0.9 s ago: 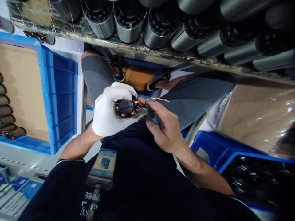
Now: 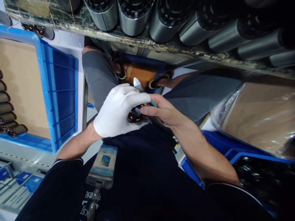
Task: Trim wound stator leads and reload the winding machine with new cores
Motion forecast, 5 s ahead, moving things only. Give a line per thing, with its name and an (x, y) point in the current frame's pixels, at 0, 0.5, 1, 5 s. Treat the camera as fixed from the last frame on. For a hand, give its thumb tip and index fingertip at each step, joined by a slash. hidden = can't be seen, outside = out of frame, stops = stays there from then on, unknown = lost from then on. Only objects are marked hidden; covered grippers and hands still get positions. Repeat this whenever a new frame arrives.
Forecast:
copper-wound stator: (136, 114) (140, 108) (142, 110) hidden
blue-handled wire cutters: (148, 98) (166, 110) (167, 123) hidden
left hand: (147, 125)/(142, 108) (151, 127)/(154, 111) (153, 125)/(149, 112) (145, 97)/(133, 87)
right hand: (139, 111)/(139, 108) (153, 124)/(145, 104) (172, 122)/(154, 107) unknown

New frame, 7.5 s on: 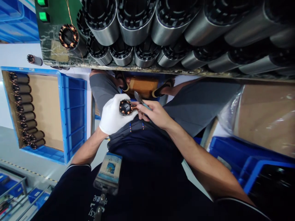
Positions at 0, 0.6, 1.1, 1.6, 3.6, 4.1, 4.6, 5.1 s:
copper-wound stator: (126, 107) (139, 119) (141, 118) (145, 116) (42, 134) hidden hidden hidden
copper-wound stator: (71, 40) (71, 40) (71, 40) (71, 40) (71, 40) (71, 40) (52, 49) (124, 112)
blue-handled wire cutters: (143, 103) (162, 113) (165, 130) (164, 126) hidden (123, 124) (145, 122) (157, 120)
left hand: (135, 111)/(128, 99) (144, 138)/(147, 126) (150, 130)/(150, 118) (152, 125)/(146, 116) (47, 130)/(45, 131) (39, 99)/(12, 91) (53, 45)/(56, 41) (148, 118)/(131, 100)
right hand: (134, 107)/(136, 113) (141, 133)/(143, 115) (170, 131)/(149, 113) (166, 127)/(148, 111) unknown

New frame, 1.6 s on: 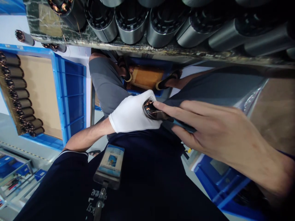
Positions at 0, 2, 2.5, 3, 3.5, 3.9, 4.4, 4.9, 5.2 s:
copper-wound stator: (151, 109) (40, 122) hidden hidden hidden hidden hidden hidden hidden
copper-wound stator: (67, 10) (67, 10) (67, 10) (42, 14) (131, 101) (133, 108) (132, 96) (150, 107) (143, 105)
blue-handled wire cutters: (173, 120) hidden (109, 125) (142, 119) (171, 118) (168, 116) (152, 96) (183, 93) (170, 121)
left hand: (159, 119)/(152, 108) (45, 118)/(43, 120) (30, 83)/outside (35, 4)/(41, 1) (158, 111)/(141, 87) (154, 116)/(146, 94) (143, 101)/(137, 85) (145, 123)/(146, 105) (159, 126)/(158, 107)

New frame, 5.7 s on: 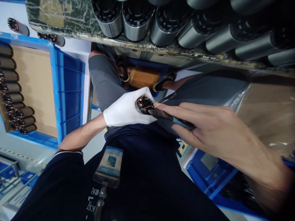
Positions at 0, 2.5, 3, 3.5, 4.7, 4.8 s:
copper-wound stator: (145, 105) (21, 108) hidden hidden hidden hidden
blue-handled wire cutters: (170, 118) (31, 102) (7, 105) hidden hidden hidden
left hand: (156, 118)/(151, 106) (36, 105)/(32, 106) unknown
right hand: (174, 121)/(156, 102) (50, 109)/(40, 101) (129, 116)/(125, 109) (245, 154)/(255, 154) (251, 155)/(253, 152) (252, 155)/(254, 152)

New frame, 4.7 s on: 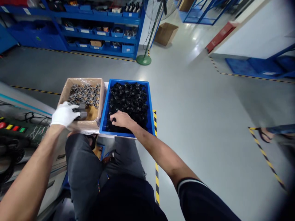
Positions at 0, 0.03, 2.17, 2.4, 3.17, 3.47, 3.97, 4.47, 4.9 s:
steel stator core: (80, 107) (78, 106) (76, 160) (74, 157) (82, 154) (85, 153) (62, 163) (87, 158) (100, 155)
steel stator core: (82, 115) (80, 114) (83, 175) (82, 170) (85, 170) (86, 170) (83, 176) (95, 171) (102, 169)
black plastic end cap: (113, 119) (113, 120) (87, 162) (91, 165) (84, 169) (85, 169) (84, 165) hidden hidden
left hand: (82, 112)/(79, 109) (81, 110)/(78, 107) (78, 161)/(82, 151) (68, 155)/(81, 147) unknown
right hand: (111, 125)/(112, 121) (111, 125)/(112, 121) (86, 171)/(84, 154) (93, 169)/(89, 160) (88, 178)/(80, 164) (86, 178)/(77, 165) (78, 189)/(82, 165) (112, 92)/(120, 86) (116, 107)/(119, 98)

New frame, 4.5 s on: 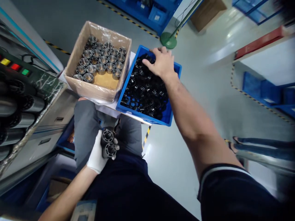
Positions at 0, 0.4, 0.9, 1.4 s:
steel stator core: (105, 128) (113, 128) (107, 135) (107, 134)
steel stator core: (112, 143) (115, 141) (108, 148) (107, 148)
handful of black plastic end caps: hidden (146, 76) (147, 104) (126, 138)
right hand: (142, 62)/(152, 57) (138, 83)/(144, 73) (142, 103)/(140, 98) (117, 147)/(118, 125)

